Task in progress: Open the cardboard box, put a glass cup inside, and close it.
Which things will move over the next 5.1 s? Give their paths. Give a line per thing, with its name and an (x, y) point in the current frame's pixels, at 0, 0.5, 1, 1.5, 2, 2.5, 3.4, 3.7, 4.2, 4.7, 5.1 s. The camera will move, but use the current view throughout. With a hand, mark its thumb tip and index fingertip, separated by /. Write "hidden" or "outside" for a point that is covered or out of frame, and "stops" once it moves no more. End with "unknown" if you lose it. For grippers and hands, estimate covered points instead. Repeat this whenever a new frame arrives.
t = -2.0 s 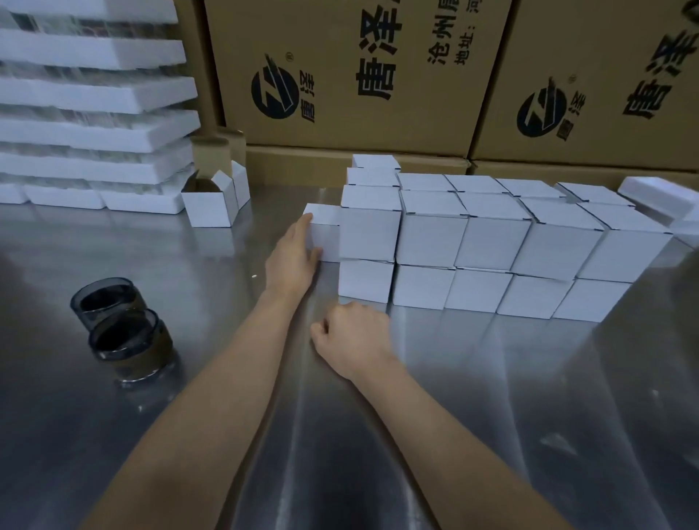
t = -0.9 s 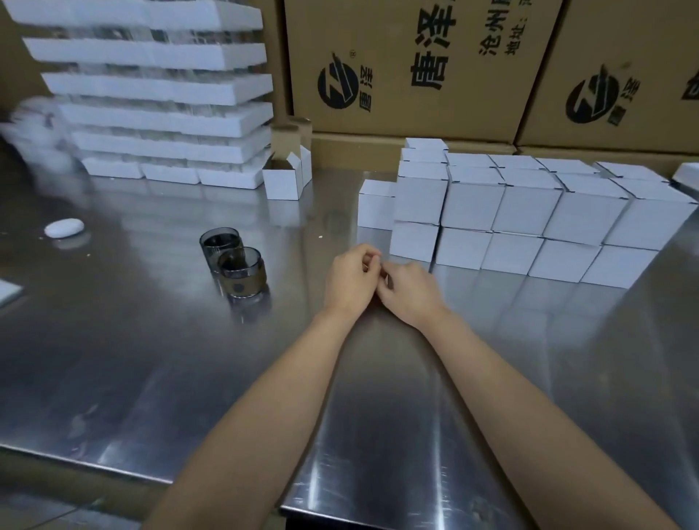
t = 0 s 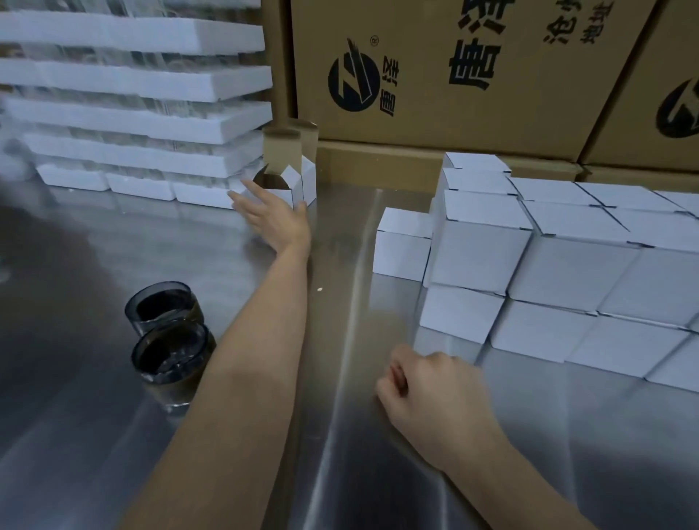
small white cardboard box: (282, 192) (307, 221) (399, 351) (465, 397) (464, 384) (454, 392) (449, 398) (449, 399) (442, 415) (443, 432) (447, 432)
dark glass cup with brown band: (175, 364) (175, 364) (175, 364) (175, 364) (175, 364) (175, 364) (348, 363) (343, 354) (437, 350) (466, 396) (464, 399)
left hand: (299, 202)/(240, 186) (328, 229)/(254, 207) (455, 360)/(337, 291) (424, 333)/(412, 374) (407, 331)/(422, 333) (281, 315)/(239, 268) (379, 361)/(325, 263) (370, 382)/(323, 285) (424, 333)/(393, 302) (473, 390)/(438, 358) (454, 381)/(442, 376)
right hand: (383, 369)/(406, 377) (391, 351)/(404, 366) (494, 349)/(476, 353) (500, 351)/(500, 340) (531, 365)/(496, 346) (448, 389)/(496, 356) (445, 391)/(495, 356) (445, 393)/(496, 356) (434, 420)/(478, 363) (435, 423)/(481, 368) (438, 426)/(481, 366)

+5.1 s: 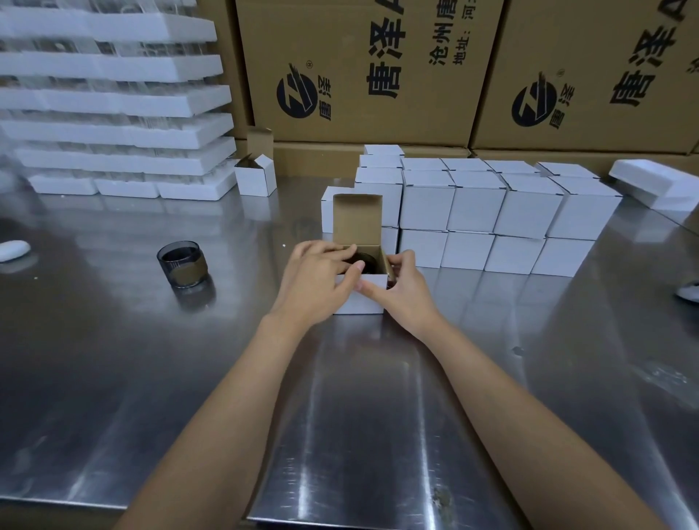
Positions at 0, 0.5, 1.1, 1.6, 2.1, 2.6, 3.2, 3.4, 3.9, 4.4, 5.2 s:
small white cardboard box: (359, 291) (356, 286) (361, 289) (362, 289) (363, 289) (363, 289) (323, 265) (322, 247) (333, 231) stops
left hand: (359, 260)/(360, 270) (328, 250)/(355, 248) (343, 265)/(357, 252) (343, 258)/(356, 249) (367, 264)/(359, 249) (358, 270)/(361, 256) (332, 277)/(300, 229) (323, 257)/(300, 228) (309, 249)/(318, 230) (266, 230)/(272, 223) (267, 177)/(248, 164)
right hand: (350, 279)/(382, 263) (423, 249)/(401, 252) (378, 261)/(374, 248) (382, 259)/(376, 249) (371, 260)/(375, 249) (372, 274)/(371, 255) (362, 267)/(361, 248) (355, 282)/(350, 267) (339, 281)/(339, 278) (340, 262)/(345, 261) (333, 274)/(335, 263)

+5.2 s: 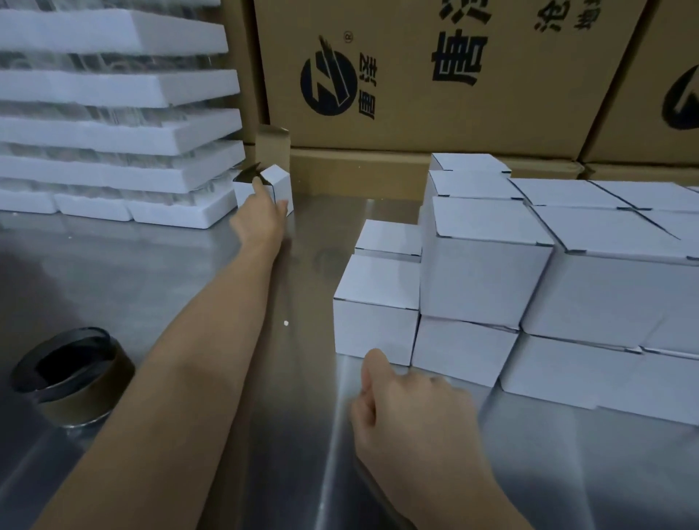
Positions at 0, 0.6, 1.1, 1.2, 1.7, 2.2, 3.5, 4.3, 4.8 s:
small white cardboard box: (264, 192) (225, 273) outside outside outside outside outside outside outside
dark glass cup with brown band: (74, 377) (74, 377) (74, 377) (74, 377) (74, 377) (74, 377) (292, 380) (338, 373) (467, 445)
left hand: (278, 198)/(252, 178) (271, 265)/(254, 263) (469, 505)/(413, 443) outside/(483, 451) (501, 482)/(445, 414) (375, 406)/(385, 351) (299, 398)/(302, 383) (320, 391)/(306, 328) (467, 494)/(461, 456)
right hand: (370, 404)/(377, 388) (368, 367)/(373, 364) outside/(557, 524) (580, 501)/(541, 460) (562, 511)/(574, 428) (683, 469)/(651, 413) (494, 510)/(515, 436) (510, 502)/(550, 407) outside/(485, 423)

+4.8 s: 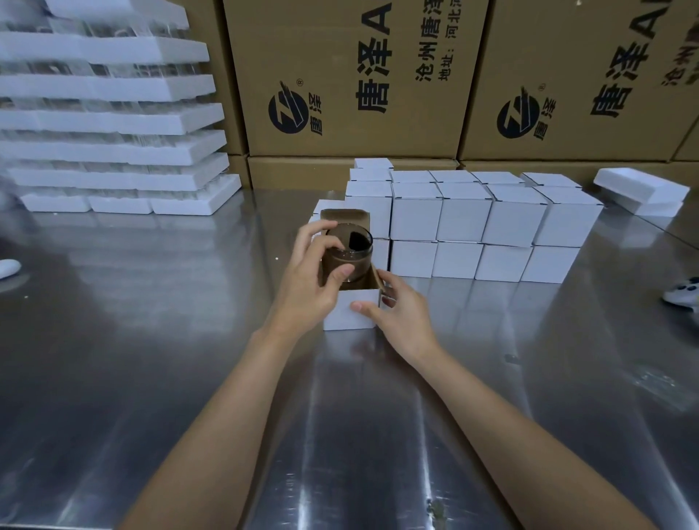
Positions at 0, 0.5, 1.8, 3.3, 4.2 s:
small white cardboard box: (351, 303) (351, 302) (360, 302) (364, 303) (374, 274)
dark glass cup with brown band: (347, 251) (353, 280) (367, 282) hidden hidden
left hand: (346, 261)/(342, 248) (339, 276)/(346, 277) (343, 278)/(340, 259) (367, 274)/(355, 259) (363, 279)/(351, 241)
right hand: (351, 300)/(368, 269) (353, 302)/(370, 270) (391, 275)/(387, 262) (382, 274)/(375, 265) (387, 276)/(387, 257)

